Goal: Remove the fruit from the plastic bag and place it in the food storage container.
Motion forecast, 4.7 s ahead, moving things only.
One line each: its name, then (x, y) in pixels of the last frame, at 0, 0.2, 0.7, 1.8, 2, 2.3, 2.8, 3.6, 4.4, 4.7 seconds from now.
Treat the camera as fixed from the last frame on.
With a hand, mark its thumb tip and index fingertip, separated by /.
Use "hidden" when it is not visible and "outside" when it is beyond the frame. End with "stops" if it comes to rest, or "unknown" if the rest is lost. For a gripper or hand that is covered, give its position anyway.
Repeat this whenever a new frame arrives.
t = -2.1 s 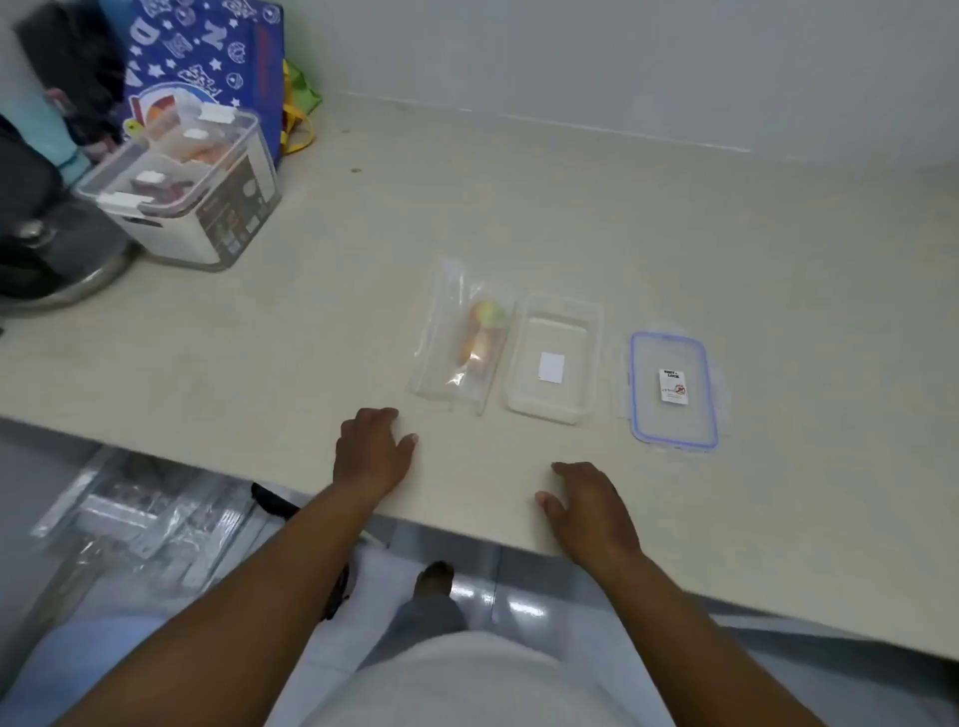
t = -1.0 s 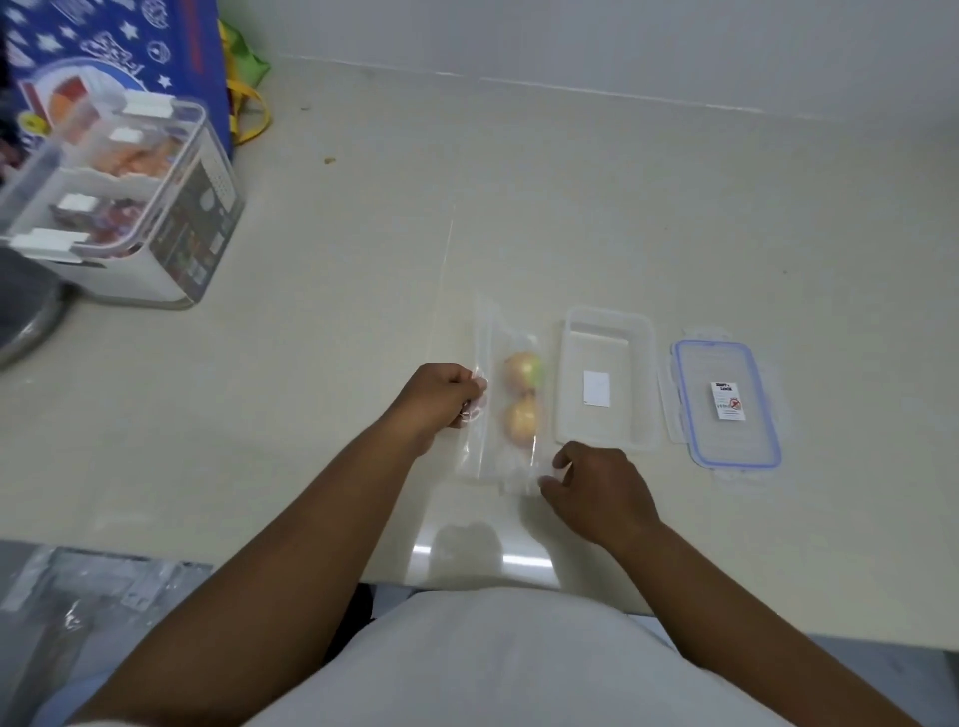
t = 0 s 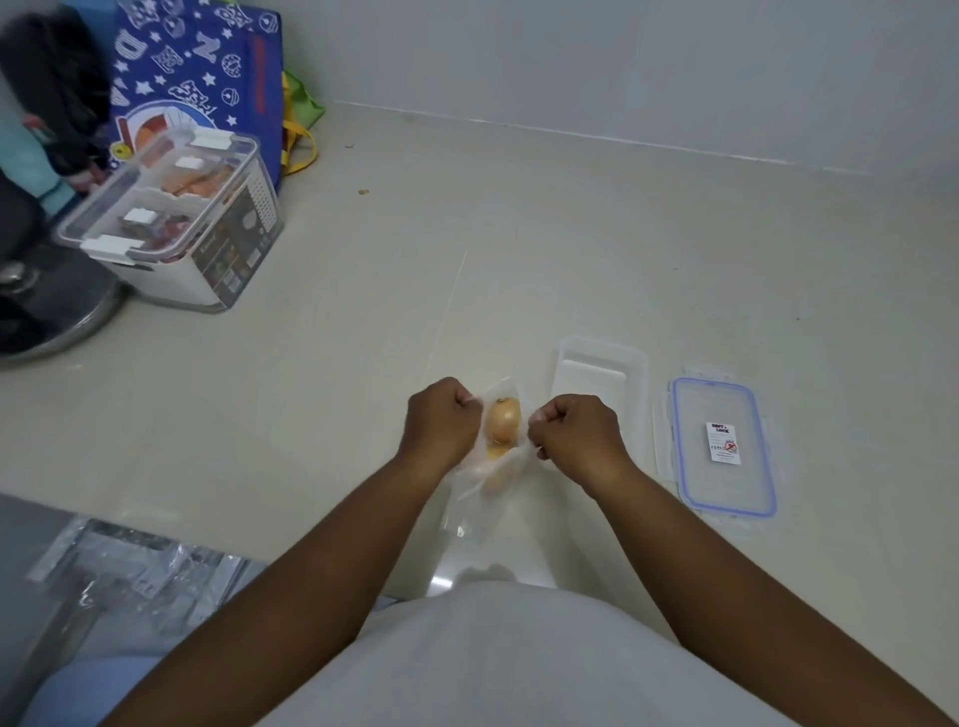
round orange fruit: (496, 466) (484, 463) (487, 460) (587, 388) (579, 417) (584, 444) stops
round green and orange fruit: (503, 418) (500, 415) (495, 414) (503, 413) (504, 412) (503, 412) (493, 416) (582, 351) (576, 407) (576, 407)
left hand: (467, 399)/(467, 411) (427, 396)/(426, 409) (460, 417)/(454, 416) (460, 424)/(455, 425) (462, 423)/(457, 424) (460, 423)/(455, 423) (461, 419)/(456, 420) (458, 415)/(454, 419) (461, 415)/(459, 420) (456, 410)/(470, 417)
right hand: (540, 430)/(535, 432) (575, 430)/(570, 434) (511, 416)/(501, 391) (577, 408)/(580, 387) (579, 433)/(584, 431) (569, 415)/(576, 382) (511, 426)/(504, 411) (574, 384)/(575, 325) (564, 398)/(551, 350) (507, 394)/(505, 325)

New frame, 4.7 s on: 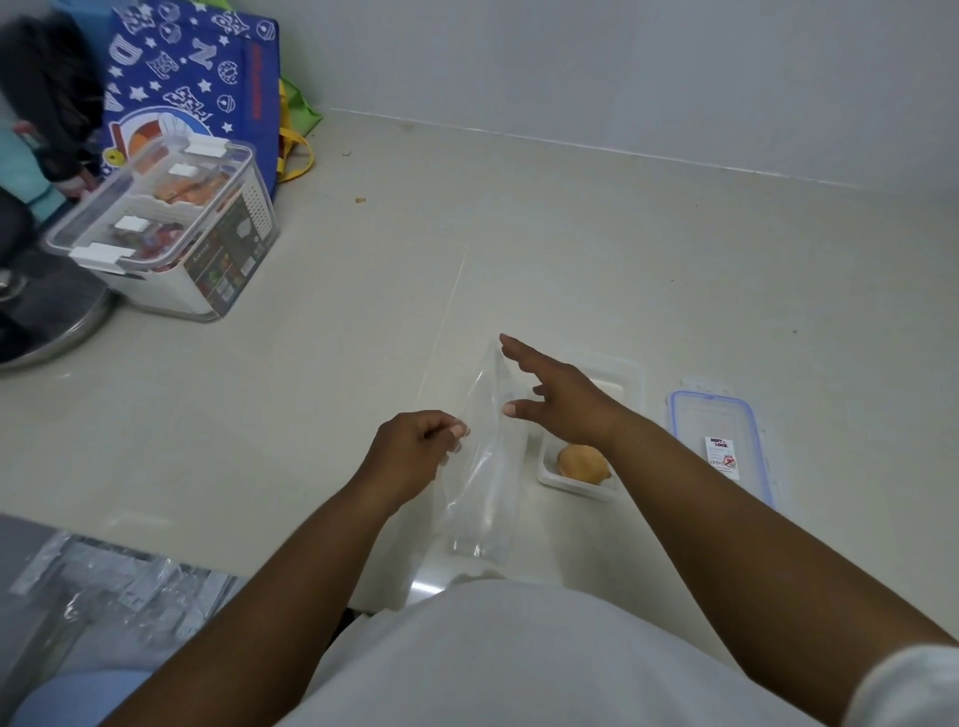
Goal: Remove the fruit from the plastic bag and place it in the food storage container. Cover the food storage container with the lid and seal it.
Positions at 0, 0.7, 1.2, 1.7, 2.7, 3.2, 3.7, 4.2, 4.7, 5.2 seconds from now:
clear plastic zip bag: (482, 453) (463, 447) (463, 451) (465, 448) (450, 405) (448, 397) stops
clear lid with blue rim: (721, 457) (721, 457) (721, 457) (721, 457) (721, 457) (721, 457) (721, 457) (731, 451) (752, 457) (599, 421)
left hand: (453, 426)/(467, 433) (428, 448)/(419, 452) (422, 445)/(422, 457) (423, 441)/(430, 456) (428, 458)/(417, 416) (443, 437)/(431, 398) (692, 457)/(681, 434) (699, 449)/(663, 426) (705, 443)/(656, 406) (568, 412)/(524, 388)
right hand: (505, 409)/(503, 339) (502, 372)/(501, 374) (510, 373)/(506, 379) (510, 368)/(506, 371) (462, 464)/(464, 418) (491, 454)/(494, 407) (767, 497)/(785, 485) (762, 462)/(792, 475) (764, 473)/(798, 470) (626, 436)/(669, 409)

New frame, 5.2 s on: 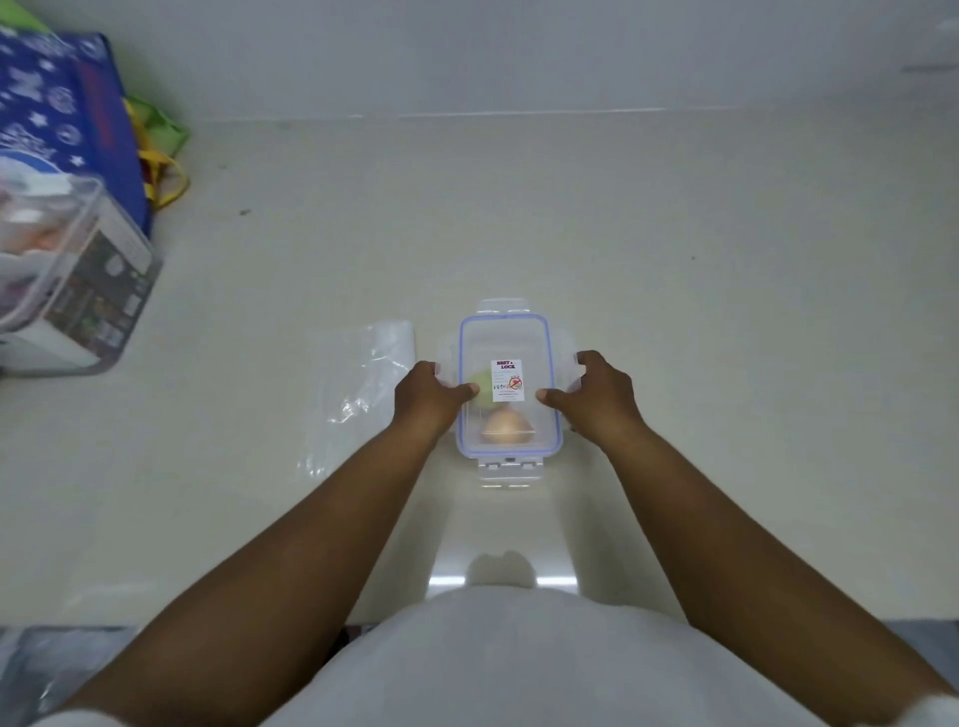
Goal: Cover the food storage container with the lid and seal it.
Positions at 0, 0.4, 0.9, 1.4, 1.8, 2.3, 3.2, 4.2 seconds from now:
round orange fruit: (506, 429) (506, 429) (506, 429) (506, 429) (506, 429) (506, 429) (506, 425) (542, 432)
round green and orange fruit: (485, 391) (485, 391) (485, 391) (485, 391) (485, 391) (485, 391) (490, 389) (495, 437)
clear rectangular food container: (508, 396) (508, 396) (508, 396) (508, 396) (508, 396) (508, 396) (508, 388) (497, 431)
clear lid with blue rim: (508, 384) (504, 383) (508, 385) (506, 385) (507, 383) (507, 383) (509, 380) (499, 418)
left hand: (477, 382)/(435, 368) (472, 380)/(440, 368) (478, 389)/(444, 373) (484, 389)/(455, 383) (484, 391)/(455, 387) (483, 389)/(457, 389) (478, 385)/(462, 390) (437, 409)/(413, 398)
right hand: (536, 392)/(576, 357) (530, 391)/(573, 361) (536, 390)/(576, 360) (535, 393)/(564, 388) (526, 385)/(558, 393) (528, 384)/(554, 392) (532, 379)/(556, 388) (550, 406)/(548, 375)

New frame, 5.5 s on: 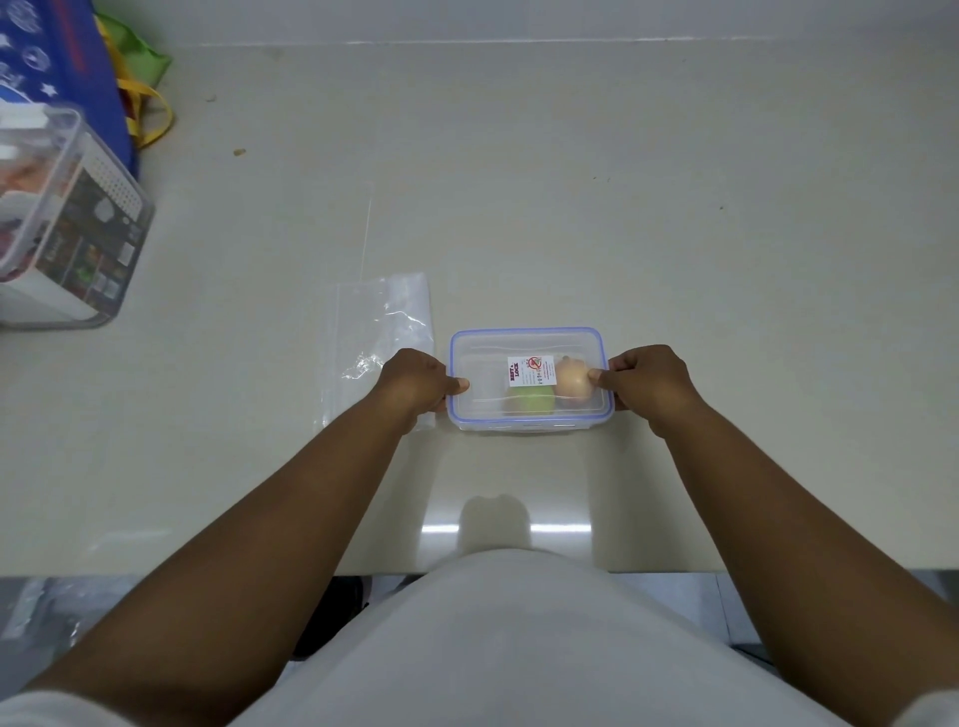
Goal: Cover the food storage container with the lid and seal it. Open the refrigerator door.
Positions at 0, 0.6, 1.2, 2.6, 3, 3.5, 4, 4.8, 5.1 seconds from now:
left hand: (467, 385)/(450, 388) (463, 389)/(442, 366) (802, 670)/(807, 621) outside outside unknown
right hand: (590, 377)/(610, 387) (610, 400)/(616, 403) outside unknown

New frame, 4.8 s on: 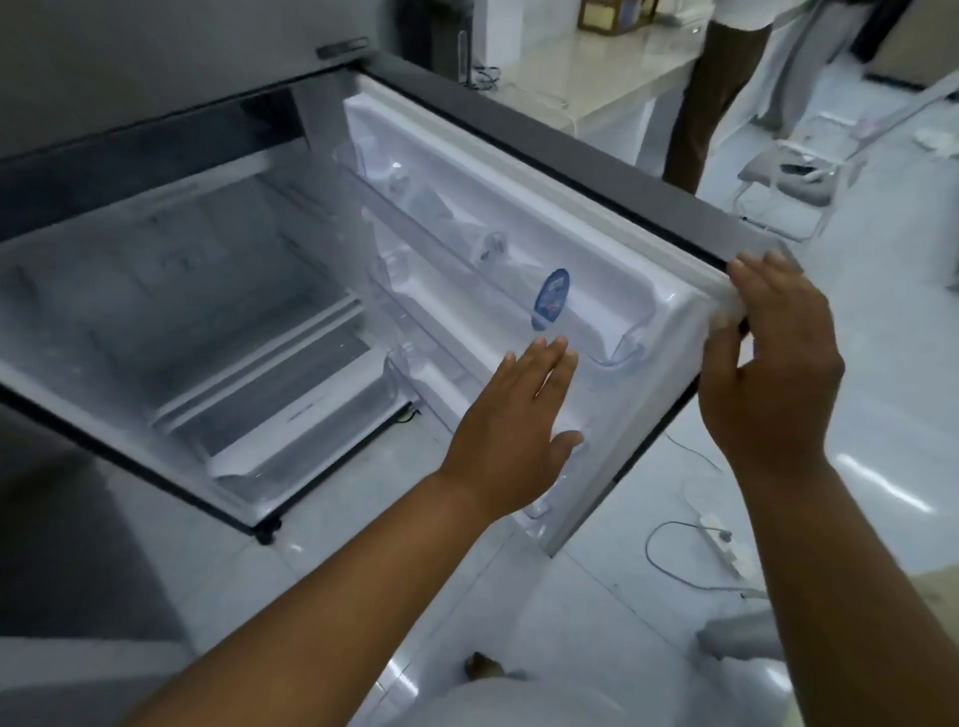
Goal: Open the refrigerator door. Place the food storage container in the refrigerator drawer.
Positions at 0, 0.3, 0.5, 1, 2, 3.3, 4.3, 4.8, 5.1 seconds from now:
round orange fruit: outside outside outside outside outside (264, 368) (224, 337) stops
round green and orange fruit: outside outside outside outside outside (242, 388) (206, 351) stops
clear rectangular food container: outside outside outside outside outside (234, 381) (201, 352) stops
clear lid with blue rim: outside outside outside outside outside (231, 378) (196, 347) stops
gray lower refrigerator door: (517, 307) (513, 375) stops
left hand: (573, 434)/(559, 356) (340, 561)/(315, 518) outside outside outside (216, 412)/(191, 400) (178, 370)/(153, 371) (177, 372)/(161, 383) (208, 392)/(198, 390)
right hand: (720, 318)/(721, 275) (393, 482)/(379, 464) (218, 652)/(192, 640) outside outside (268, 368)/(284, 370) (225, 340)/(243, 338) (230, 345)/(253, 329) (260, 358)/(279, 338)

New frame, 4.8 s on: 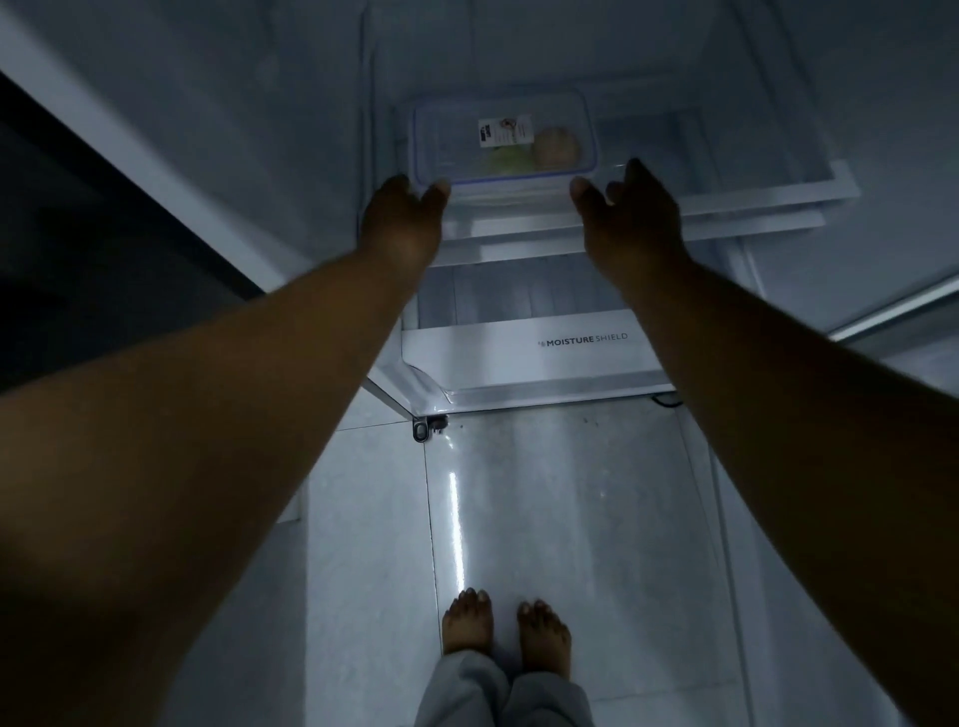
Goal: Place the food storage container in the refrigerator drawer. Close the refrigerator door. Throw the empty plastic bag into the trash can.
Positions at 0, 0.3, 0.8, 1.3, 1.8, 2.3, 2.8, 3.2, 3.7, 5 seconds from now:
left hand: (447, 184)/(412, 186) (501, 326)/(475, 289) unknown
right hand: (577, 182)/(631, 164) (701, 314)/(765, 262) unknown

